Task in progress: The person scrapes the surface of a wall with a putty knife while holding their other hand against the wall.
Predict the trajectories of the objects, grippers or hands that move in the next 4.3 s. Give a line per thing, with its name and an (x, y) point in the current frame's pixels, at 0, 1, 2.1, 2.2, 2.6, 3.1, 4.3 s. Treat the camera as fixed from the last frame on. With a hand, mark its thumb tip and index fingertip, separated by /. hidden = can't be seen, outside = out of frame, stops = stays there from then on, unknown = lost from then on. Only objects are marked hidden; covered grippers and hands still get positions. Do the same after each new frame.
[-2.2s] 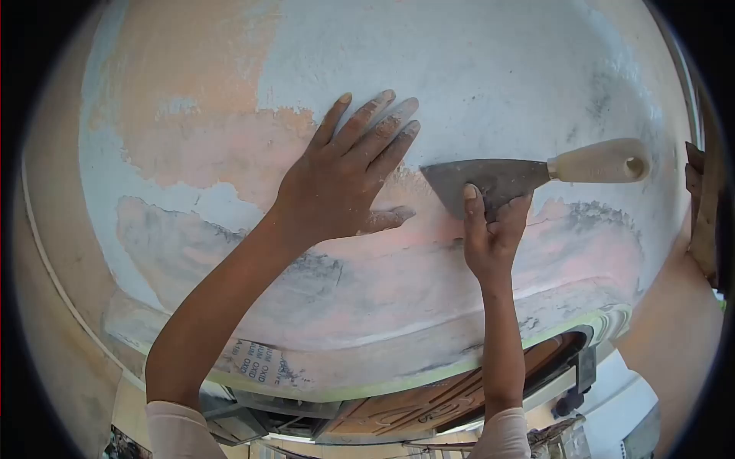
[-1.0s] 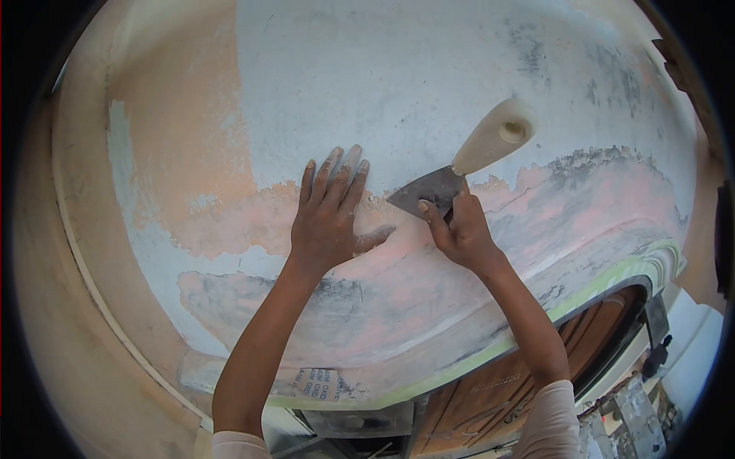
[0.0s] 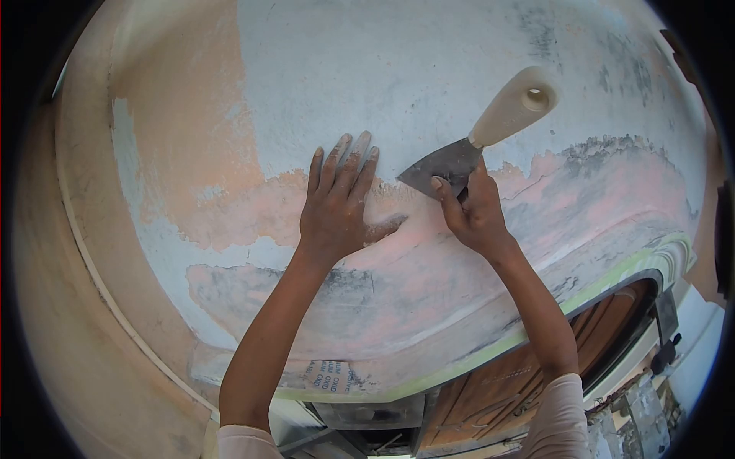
putty knife with beige handle: (466, 150) (464, 157) (317, 289) (318, 290) (319, 291) (321, 274) (483, 165)
left hand: (404, 216)/(375, 154) (400, 228)/(380, 161) (319, 298)/(323, 282) (323, 297)/(324, 281) (323, 301)/(327, 287) (326, 286)/(330, 275) (402, 222)/(370, 156)
right hand: (434, 184)/(450, 151) (432, 196)/(446, 173) outside outside unknown

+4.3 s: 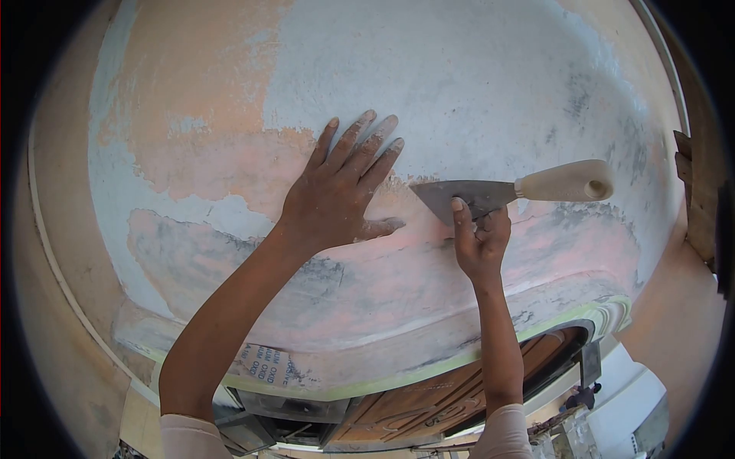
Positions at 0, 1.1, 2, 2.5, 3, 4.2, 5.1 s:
putty knife with beige handle: (503, 193) (513, 186) (524, 173) (509, 166) (497, 187) (525, 182) (532, 181)
right hand: (454, 201)/(464, 191) (466, 193)/(475, 186) (464, 187)/(472, 178) (458, 182)/(470, 168) (450, 196)/(459, 186) (467, 193)/(477, 182) (483, 189)/(493, 181)

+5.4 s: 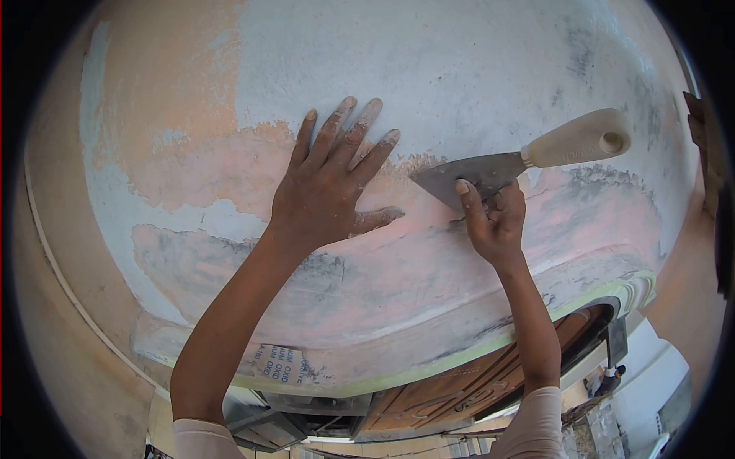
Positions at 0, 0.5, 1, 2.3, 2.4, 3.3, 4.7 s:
putty knife with beige handle: (513, 163) (504, 150) (532, 143) (534, 147) (512, 157) (521, 155) (555, 156)
right hand: (470, 171)/(480, 161) (465, 170)/(473, 157) (475, 158)/(486, 145) (477, 167)/(488, 153) (464, 180)/(473, 168) (477, 178)/(487, 165) (509, 164)/(517, 149)

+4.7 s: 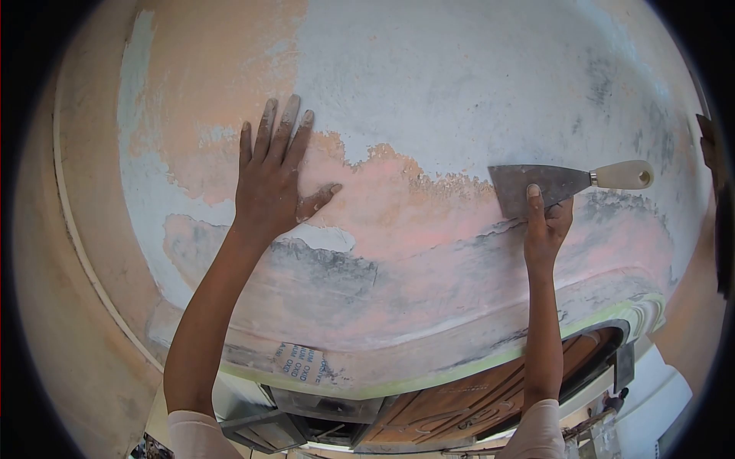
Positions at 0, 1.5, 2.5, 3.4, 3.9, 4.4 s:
putty knife with beige handle: (573, 180) (419, 65) (409, 65) (411, 66) (381, 83) (372, 80)
left hand: (338, 181)/(305, 114) (352, 200)/(293, 132) unknown
right hand: (532, 186)/(540, 173) (374, 112)/(387, 85) (364, 118)/(374, 88) (365, 119)/(371, 91) (355, 131)/(362, 102) (353, 127)/(363, 98)

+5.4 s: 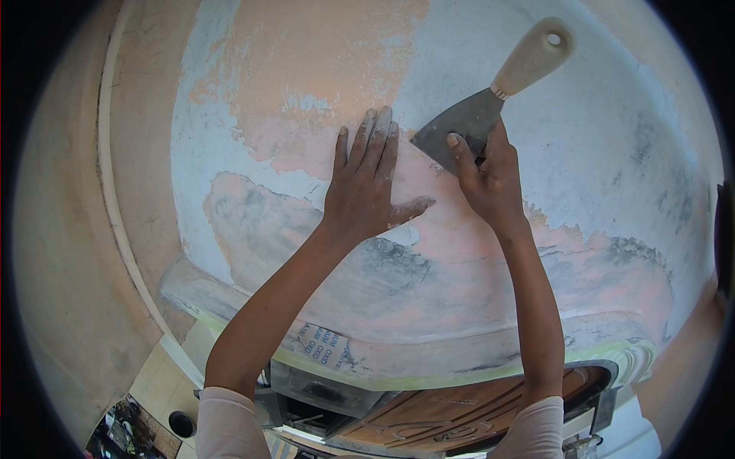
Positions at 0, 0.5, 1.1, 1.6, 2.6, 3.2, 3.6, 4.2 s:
putty knife with beige handle: (489, 101) (481, 106) (515, 118) (503, 125) (533, 121) (526, 124) (511, 130) (524, 139)
right hand: (452, 136)/(467, 114) (449, 144)/(462, 122) (474, 143)/(489, 122) (462, 156)/(481, 123) (484, 143)/(501, 125) (476, 153)/(499, 122) (473, 155)/(488, 136) (480, 159)/(495, 141)

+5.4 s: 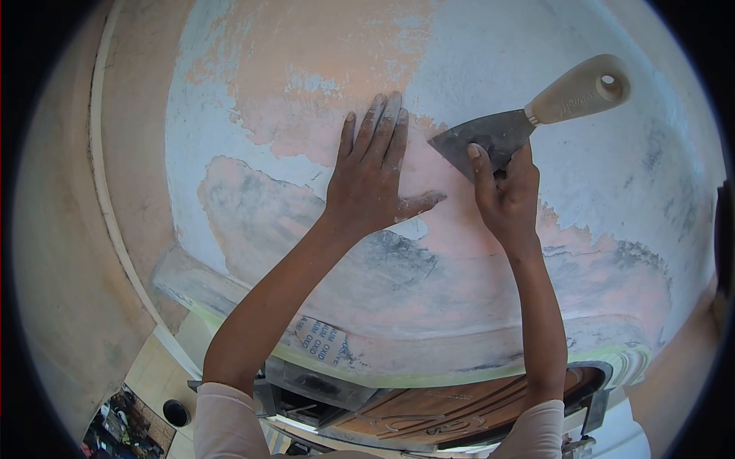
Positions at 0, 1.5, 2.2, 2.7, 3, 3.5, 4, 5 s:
putty knife with beige handle: (520, 122) (512, 82) (509, 78) (504, 81) (470, 84) (468, 80) (488, 64) (504, 48)
left hand: (443, 196)/(400, 115) (438, 197)/(385, 111) (439, 195)/(379, 110) (434, 194)/(374, 114) (431, 196)/(370, 117) (431, 196)/(364, 114) (431, 197)/(366, 115) (429, 198)/(364, 121)
right hand: (481, 142)/(499, 116) (457, 119)/(475, 95) (455, 111)/(474, 85) (451, 113)/(471, 89) (435, 125)/(450, 98) (435, 118)/(454, 97) (444, 104)/(463, 86) (451, 82)/(471, 67)

